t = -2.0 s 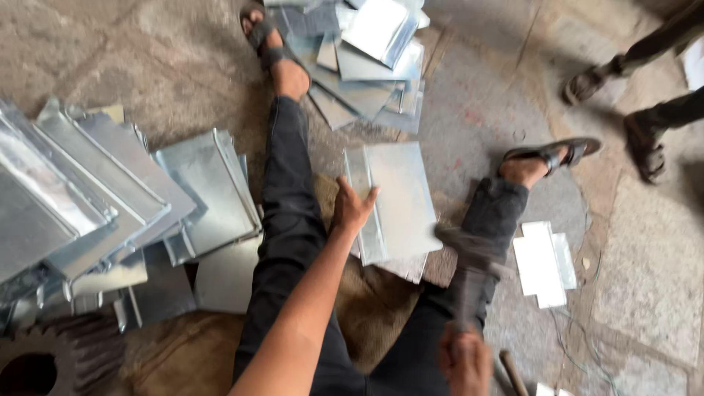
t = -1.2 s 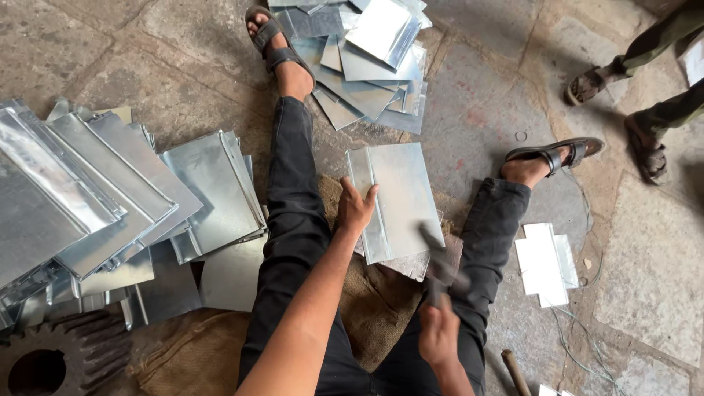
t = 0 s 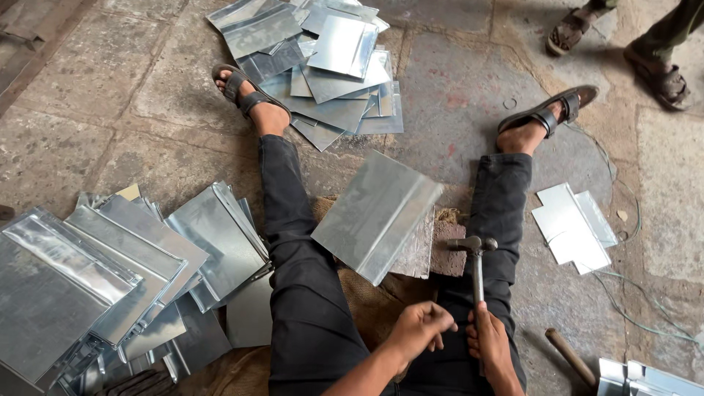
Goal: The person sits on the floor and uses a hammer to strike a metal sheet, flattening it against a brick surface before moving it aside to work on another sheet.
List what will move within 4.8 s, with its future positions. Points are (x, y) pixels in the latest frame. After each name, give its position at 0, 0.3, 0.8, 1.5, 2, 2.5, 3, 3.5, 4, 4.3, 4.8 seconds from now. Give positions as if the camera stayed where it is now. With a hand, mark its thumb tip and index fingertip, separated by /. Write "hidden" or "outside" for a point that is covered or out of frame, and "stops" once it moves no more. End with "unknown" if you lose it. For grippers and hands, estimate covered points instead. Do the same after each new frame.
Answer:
ball-peen hammer: (477, 280) (477, 282) (467, 283) (441, 284) (491, 295) (598, 319) (482, 236) (444, 252) (425, 269) (565, 290) (518, 279)
rectangular metal sheet with folded seam: (377, 217) (371, 218) (386, 224) (373, 214) (371, 214) (368, 215) (365, 208) (366, 213) stops
left hand: (434, 295)/(434, 304) (349, 204)/(322, 194) (370, 224)/(342, 225) (360, 230)/(333, 230) (360, 228)/(332, 229) (358, 226)/(328, 224) (355, 224)/(329, 229) (354, 224)/(328, 230) (351, 222)/(323, 225) (353, 225)/(326, 230) (351, 225)/(327, 233)
right hand: (483, 303)/(471, 319) (481, 304)/(471, 321) (465, 306)/(461, 325) (443, 316)/(441, 329) (513, 336)/(487, 328) (536, 326)/(515, 324) (487, 291)/(467, 303) (455, 287)/(449, 303) (437, 298)/(439, 312) (495, 315)/(478, 307) (493, 320)/(473, 315)

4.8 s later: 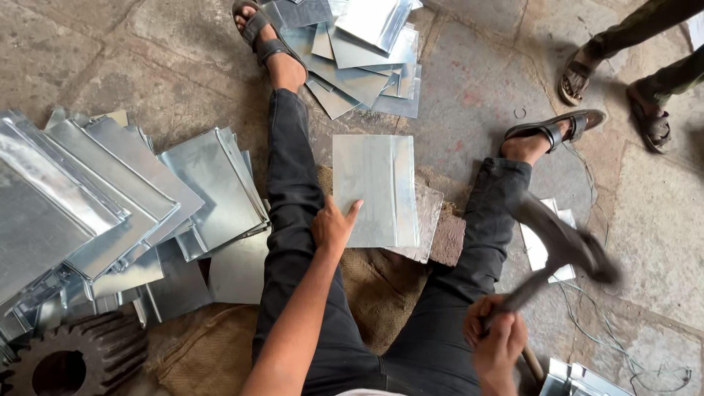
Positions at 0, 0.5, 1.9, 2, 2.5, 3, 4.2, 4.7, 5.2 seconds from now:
ball-peen hammer: (533, 284) (481, 272) (444, 277) (443, 276) (497, 257) (434, 263) (495, 248) (536, 271) (455, 258)
left hand: (362, 200)/(333, 203) (363, 205)/(330, 197) (373, 214)/(331, 198) (377, 214)/(335, 198) (376, 212)/(340, 199) (375, 213)/(340, 203) (370, 212)/(333, 198) stops
right hand: (503, 318)/(480, 310) (475, 304)/(460, 312) (439, 291)/(441, 279) (439, 291)/(449, 271) (485, 295)/(509, 267) (447, 287)/(455, 264) (476, 283)/(492, 259) (522, 310)/(535, 283) (454, 288)/(463, 265)

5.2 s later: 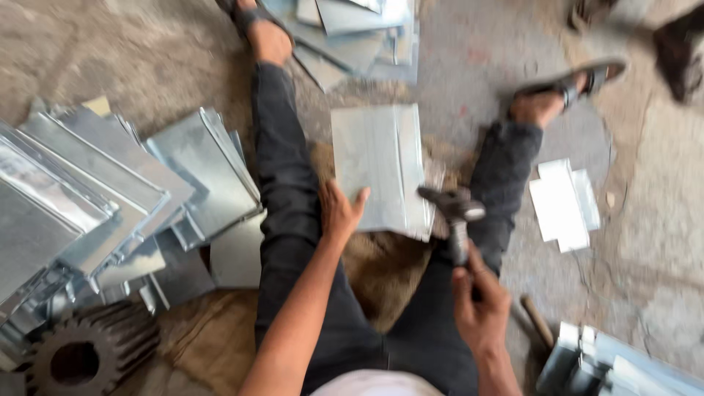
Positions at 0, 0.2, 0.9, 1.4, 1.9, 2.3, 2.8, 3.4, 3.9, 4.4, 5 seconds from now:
ball-peen hammer: (459, 244) (466, 262) (460, 262) (466, 259) (542, 264) (490, 253) (580, 276) (495, 265) (431, 251) (455, 252) (475, 262)
rectangular metal sheet with folded seam: (380, 168) (379, 171) (361, 188) (415, 163) (434, 164) (432, 167) (415, 165) (371, 165) (371, 166) (370, 170) (384, 206)
left hand: (368, 194)/(337, 187) (367, 196)/(336, 189) (354, 209)/(323, 204) (405, 178)/(366, 162) (420, 179)/(386, 164) (418, 179)/(383, 158) (393, 172)/(365, 166) (351, 179)/(323, 182) (351, 180)/(325, 182) (349, 183)/(323, 184) (360, 202)/(336, 183)
right hand: (459, 276)/(467, 251) (454, 276)/(468, 253) (460, 277)/(468, 259) (466, 276)/(466, 270) (525, 292)/(524, 273) (483, 267)/(479, 265) (563, 300)/(562, 275) (475, 290)/(483, 267) (438, 276)/(444, 254) (452, 274)/(456, 259) (473, 274)/(471, 260)

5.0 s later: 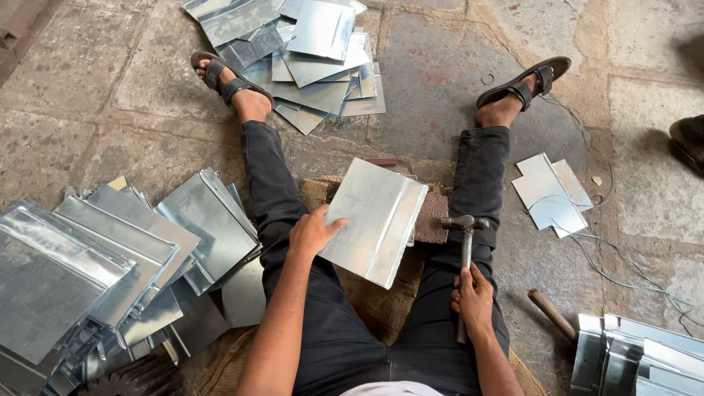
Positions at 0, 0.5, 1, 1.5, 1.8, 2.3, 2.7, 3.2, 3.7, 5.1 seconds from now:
ball-peen hammer: (466, 259) (462, 249) (442, 235) (460, 242) (465, 245) (470, 251) (464, 242) (464, 242) (466, 241) (451, 221)
rectangular metal sheet with folded seam: (372, 221) (365, 241) (364, 243) (364, 247) (351, 229) (412, 233) (375, 228) (372, 222) (358, 213) (373, 215)
left hand: (349, 221)/(327, 208) (341, 242)/(316, 234) (337, 251)/(315, 244) (332, 252)/(317, 250) (315, 246)/(314, 250) (400, 270)/(408, 259) (341, 254)/(346, 237) (374, 267)/(374, 266) (346, 236)/(318, 227) (353, 235)/(328, 220)
right hand: (465, 270)/(463, 259) (458, 268)/(464, 250) (443, 255)/(453, 234) (459, 258)/(460, 248) (463, 259)/(464, 251) (464, 257)/(464, 252) (467, 251)/(459, 252) (466, 249)/(457, 250) (459, 258)/(469, 242) (436, 247)/(436, 233)

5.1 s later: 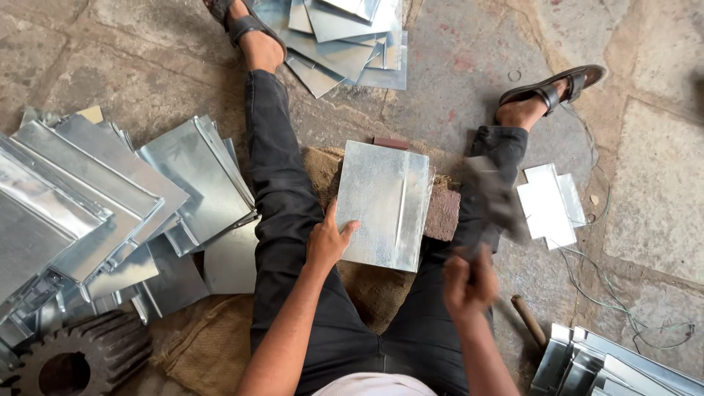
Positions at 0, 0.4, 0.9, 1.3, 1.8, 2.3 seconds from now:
ball-peen hammer: (480, 233) (496, 202) (541, 216) (453, 226) (456, 229) (446, 243)
rectangular metal sheet with folded seam: (382, 206) (382, 209) (376, 198) (375, 195) (375, 192) (380, 195)
left hand: (358, 224)/(331, 202) (356, 223)/(331, 203) (348, 213)/(327, 203) (346, 210)/(323, 198) (344, 210)/(323, 201) (340, 208)/(326, 200)
right hand: (458, 257)/(461, 242) (477, 242)/(485, 222) (515, 263)/(510, 254) (452, 254)/(463, 240) (460, 258)/(469, 244) (448, 270)/(453, 260)

